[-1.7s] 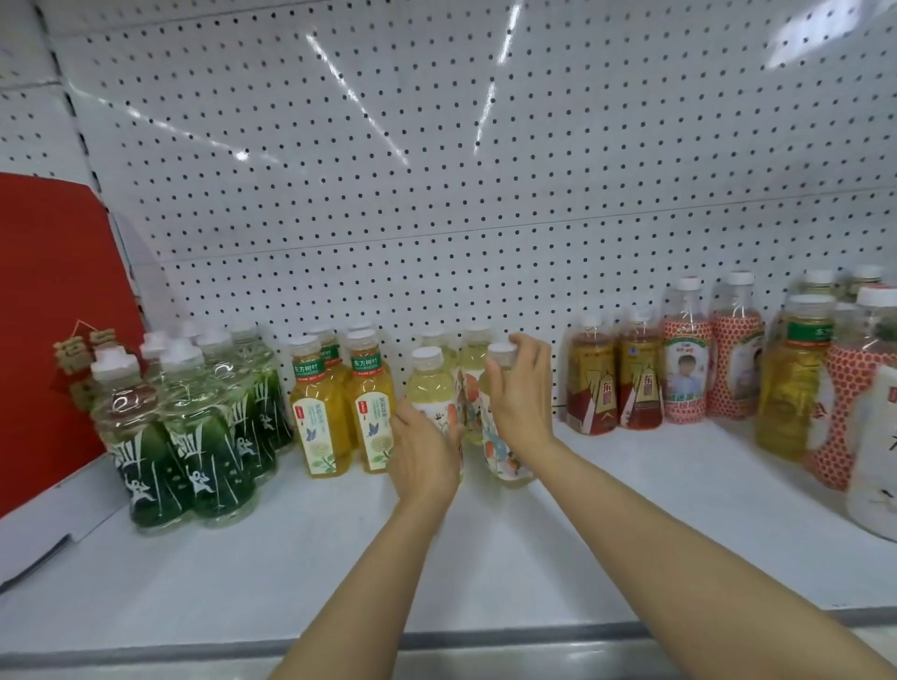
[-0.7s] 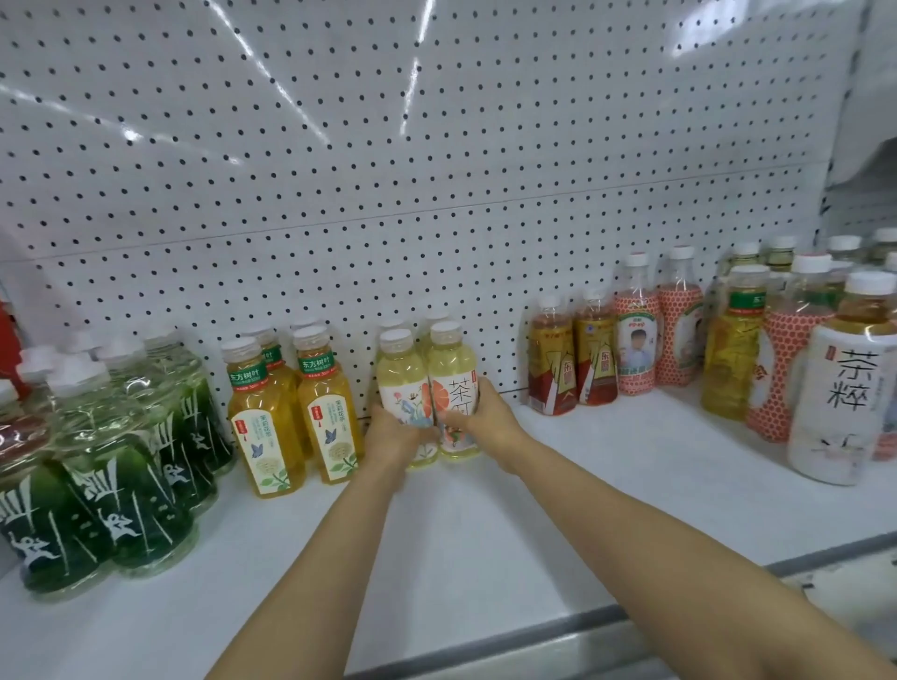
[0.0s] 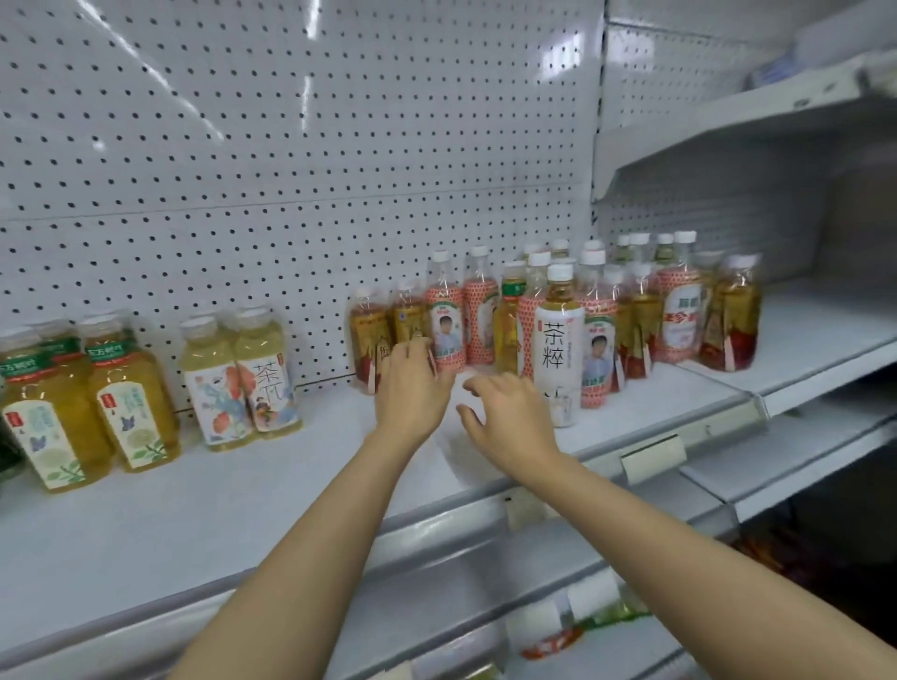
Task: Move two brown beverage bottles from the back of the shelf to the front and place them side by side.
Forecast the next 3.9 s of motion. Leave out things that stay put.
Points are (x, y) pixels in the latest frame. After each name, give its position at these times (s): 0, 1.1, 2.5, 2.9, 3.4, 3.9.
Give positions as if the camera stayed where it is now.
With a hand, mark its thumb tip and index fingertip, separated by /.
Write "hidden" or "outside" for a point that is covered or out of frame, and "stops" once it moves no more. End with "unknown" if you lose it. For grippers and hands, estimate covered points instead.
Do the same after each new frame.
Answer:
white-label tea bottle: (559, 348) (575, 351) (514, 304) stops
brown drink bottle with gold-red label: (614, 329) (614, 329) (614, 332) (611, 341) (663, 340) (557, 379)
brown drink bottle with gold-red label: (641, 324) (641, 324) (627, 327) (670, 330) (707, 341) (634, 365)
left hand: (449, 363)/(425, 342) (597, 377)/(547, 353) (625, 264)/(602, 249) (631, 315)/(616, 283) (715, 301)/(662, 266) (634, 305)/(537, 295)
right hand: (461, 405)/(469, 390) (564, 392)/(589, 345) (618, 283)/(631, 279) (682, 277)/(676, 271) (736, 270)/(713, 268) (670, 279)/(647, 294)

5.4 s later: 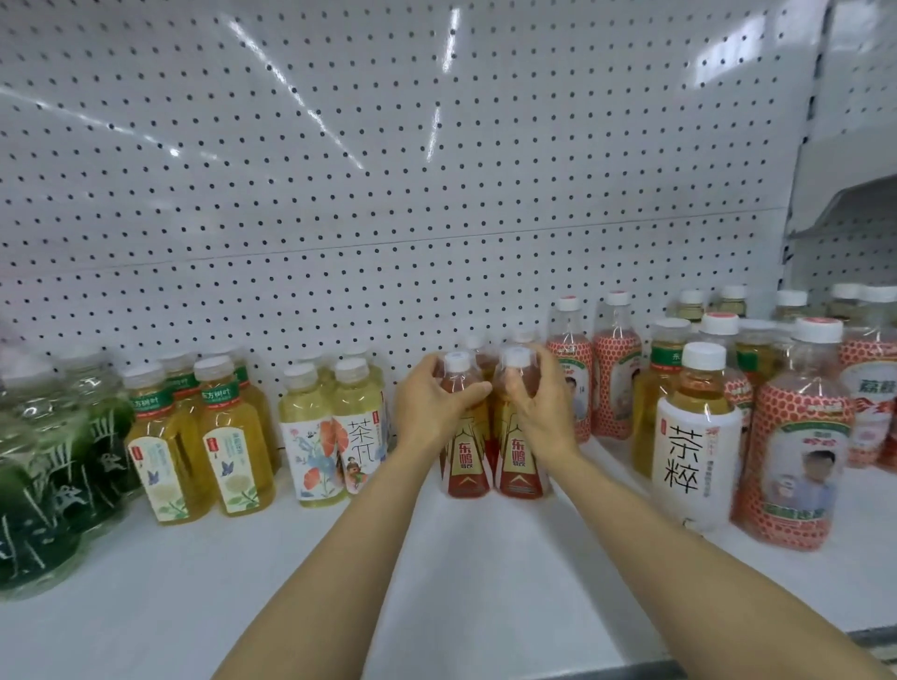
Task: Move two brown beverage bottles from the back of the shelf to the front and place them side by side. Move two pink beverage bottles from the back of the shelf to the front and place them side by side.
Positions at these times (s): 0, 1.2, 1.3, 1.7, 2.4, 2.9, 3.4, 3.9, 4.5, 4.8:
white-label tea bottle: (697, 446) (697, 446) (697, 446) (697, 446) (697, 446) (697, 446) (697, 446) (688, 457) (703, 460) (764, 459)
brown drink bottle with gold-red label: (520, 425) (535, 436) (535, 436) (535, 436) (525, 428) (500, 415) (500, 407) stops
brown drink bottle with gold-red label: (476, 351) (476, 354) (472, 355) (440, 391) (438, 369) hidden hidden hidden hidden hidden
brown drink bottle with gold-red label: (523, 339) (516, 350) (513, 350) (496, 368) (491, 368) hidden hidden hidden hidden hidden
left hand: (489, 381)/(458, 364) (484, 342)/(470, 328) (478, 344)/(464, 328) (453, 342)/(440, 331) (484, 446)/(440, 419) (471, 430)/(423, 413) (540, 425)/(514, 387) (752, 494)/(659, 433) (765, 482)/(669, 436) (824, 480)/(725, 432)
right hand: (505, 365)/(517, 347) (510, 347)/(524, 332) (511, 345)/(520, 330) (483, 349)/(495, 330) (490, 410)/(531, 393) (479, 402)/(516, 388) (581, 516)/(584, 483) (817, 488)/(871, 447) (763, 478)/(805, 428) (777, 482)/(792, 439)

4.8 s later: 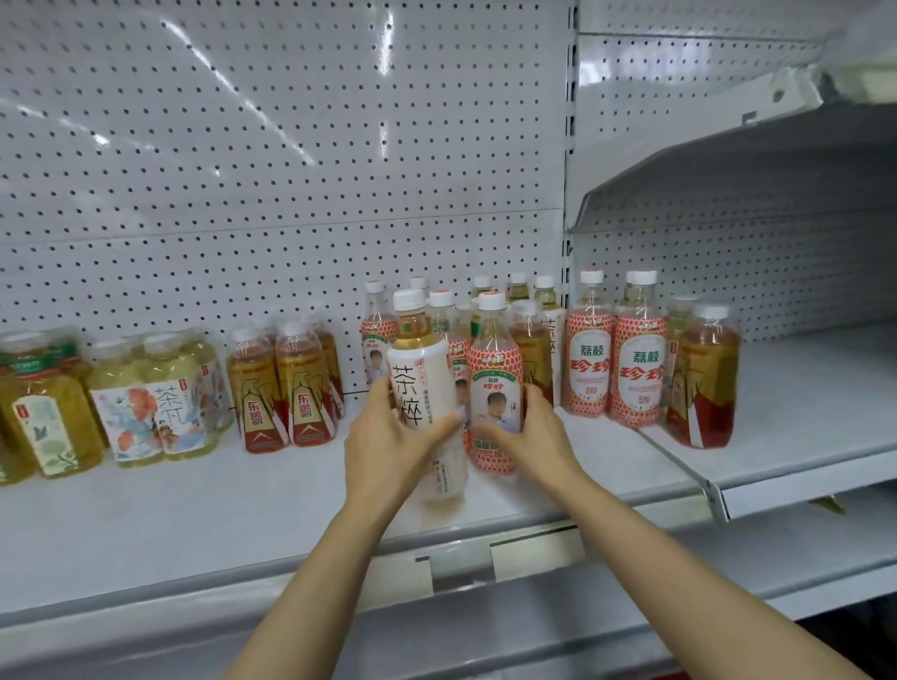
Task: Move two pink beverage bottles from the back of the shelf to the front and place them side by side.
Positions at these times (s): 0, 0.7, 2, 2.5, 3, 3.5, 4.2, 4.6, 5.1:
white-label tea bottle: (423, 395) (602, 369) (612, 379) stops
yellow tea bottle with green neck band: hidden hidden (388, 325) (369, 312) (289, 306) (135, 402) outside outside outside
yellow tea bottle with green neck band: hidden hidden hidden (500, 302) (516, 187) (340, 356) (109, 451) (106, 461) (117, 456)
left hand: (461, 409)/(412, 378) (531, 322)/(499, 312) (385, 255)/(383, 263) (361, 244)/(366, 253) (261, 206)/(273, 217) (88, 284)/(119, 294) outside outside outside
right hand: (471, 420)/(507, 390) (562, 415)/(609, 374) (509, 297)/(514, 283) (485, 271)/(493, 261) (505, 59)/(520, 73) (257, 236)/(313, 228) outside/(31, 354) outside/(28, 388) outside/(68, 438)

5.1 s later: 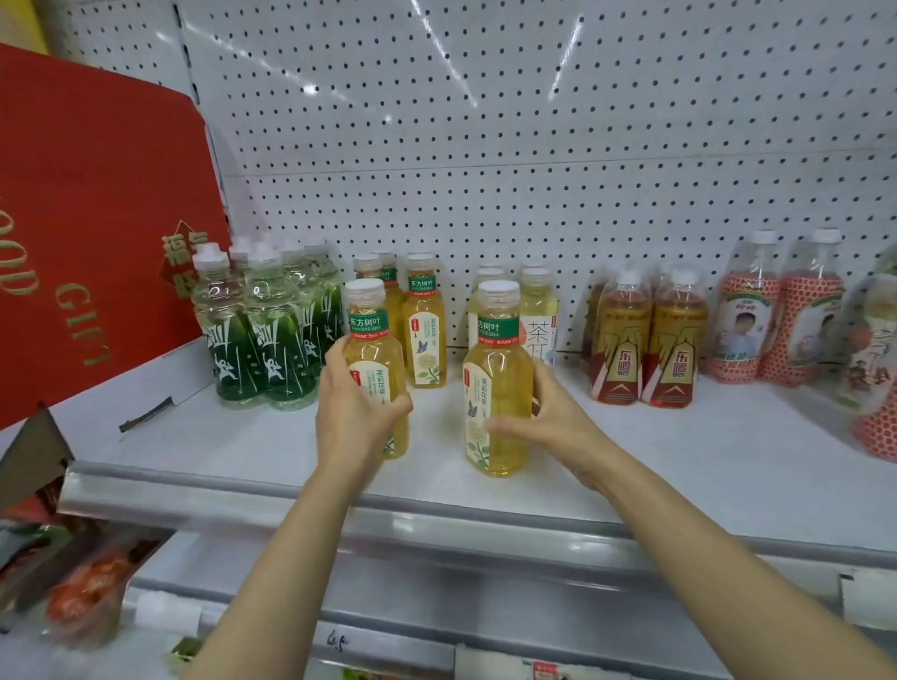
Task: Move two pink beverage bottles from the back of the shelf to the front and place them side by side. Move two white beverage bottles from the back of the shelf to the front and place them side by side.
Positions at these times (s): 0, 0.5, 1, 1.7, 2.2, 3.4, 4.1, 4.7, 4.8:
yellow tea bottle with green neck band: (374, 372) (361, 354) (360, 338) stops
yellow tea bottle with green neck band: (499, 381) (445, 356) (415, 341) (403, 344) stops
pink lychee soda bottle: (882, 414) (882, 414) (882, 414) (882, 414) (882, 414) (807, 347) (762, 325) (776, 320) (776, 320)
pink lychee soda bottle: outside outside outside outside outside (893, 354) (844, 330) (857, 317) (857, 317)
light yellow tea bottle with floral label: (869, 351) (869, 351) (869, 351) (869, 351) (869, 351) (869, 351) (869, 351) (882, 366) (886, 367)
left hand: (410, 395)/(350, 334) (398, 397)/(355, 359) (382, 371)/(349, 344) (477, 352)/(459, 315) (782, 413)/(748, 368) (847, 371)/(776, 335) (797, 347)/(731, 321) outside outside
right hand: (475, 426)/(502, 359) (425, 384)/(451, 351) (402, 365)/(420, 349) (539, 381)/(559, 356) outside (858, 387)/outside (814, 363)/(868, 344) outside outside

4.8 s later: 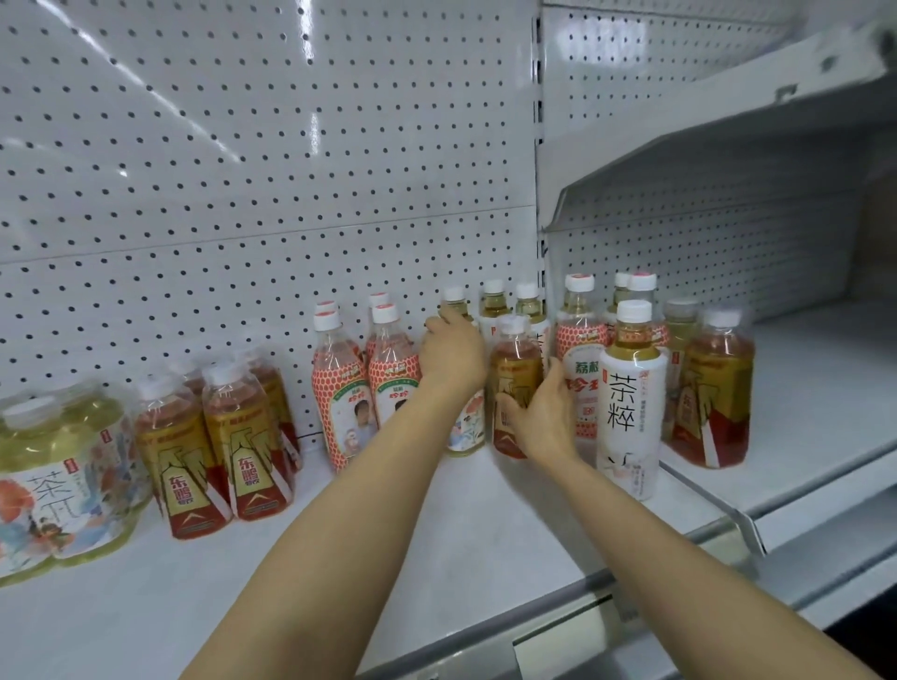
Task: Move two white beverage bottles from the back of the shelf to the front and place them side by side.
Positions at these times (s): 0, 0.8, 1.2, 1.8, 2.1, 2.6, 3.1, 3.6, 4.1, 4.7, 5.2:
white-label tea bottle: (629, 402) (629, 402) (629, 402) (629, 402) (629, 402) (629, 402) (629, 402) (629, 402) (629, 402) (630, 397) (539, 388)
light yellow tea bottle with floral label: (465, 402) (450, 445) (433, 451) (218, 507) (11, 557) outside outside outside stops
brown drink bottle with gold-red label: (516, 386) (516, 423) (508, 441) (344, 485) (230, 510) (160, 510) (167, 491) stops
left hand: (473, 348)/(443, 315) (480, 413)/(439, 382) (479, 492)/(421, 449) (261, 537)/(188, 515) (57, 580)/outside (8, 570)/outside (30, 547)/outside (118, 522)/(83, 489) (484, 483)/(459, 451) (670, 402)/(591, 358) (577, 384)/(519, 363)
right hand: (498, 396)/(548, 356) (496, 439)/(528, 409) (483, 461)/(511, 417) (320, 508)/(355, 460) (202, 543)/(241, 490) (126, 541)/(179, 485) (142, 518)/(182, 474) (241, 499)/(288, 457) (573, 504)/(592, 480) (675, 461)/(686, 436) (609, 408)/(618, 378)

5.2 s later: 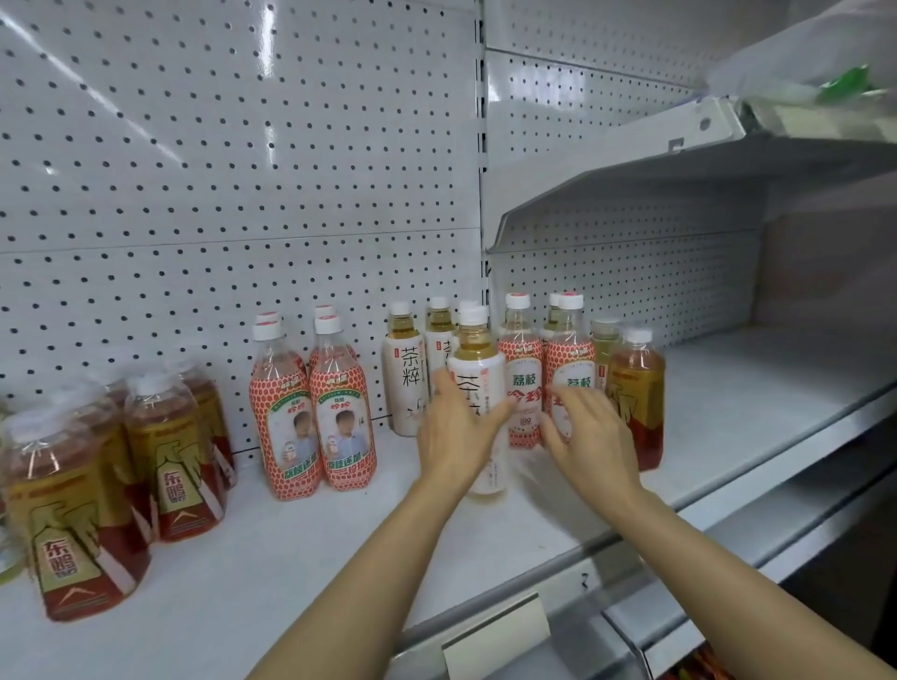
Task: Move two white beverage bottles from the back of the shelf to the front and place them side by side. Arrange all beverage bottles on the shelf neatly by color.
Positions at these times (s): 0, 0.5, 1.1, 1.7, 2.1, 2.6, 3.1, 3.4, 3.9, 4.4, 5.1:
white-label tea bottle: (476, 398) (412, 388) (416, 382) (420, 376) stops
pink lychee soda bottle: (520, 372) (520, 372) (520, 372) (513, 385) (427, 436) (282, 467) (276, 459) (257, 453) (265, 449) (266, 445) (274, 409)
pink lychee soda bottle: (570, 362) (570, 362) (570, 362) (581, 370) (525, 404) (396, 441) (380, 443) (357, 438) (359, 434) (357, 431) (345, 424)
left hand: (511, 395)/(459, 375) (444, 384)/(397, 372) (461, 327)/(420, 301) (507, 315)/(499, 317) (411, 340)/(414, 362) (265, 370)/(267, 395) (297, 512)/(269, 457) (315, 486)/(231, 459) (315, 497)/(240, 481) (311, 494)/(246, 481) (337, 455)/(247, 418)
right hand: (542, 417)/(549, 389) (462, 325)/(458, 298) (492, 311)/(486, 283) (550, 304)/(564, 294) (480, 309)/(485, 302) (356, 341)/(371, 328) (373, 447)/(377, 385) (327, 452)/(388, 390) (336, 494)/(399, 442) (344, 499)/(383, 445) (403, 478)/(429, 434)

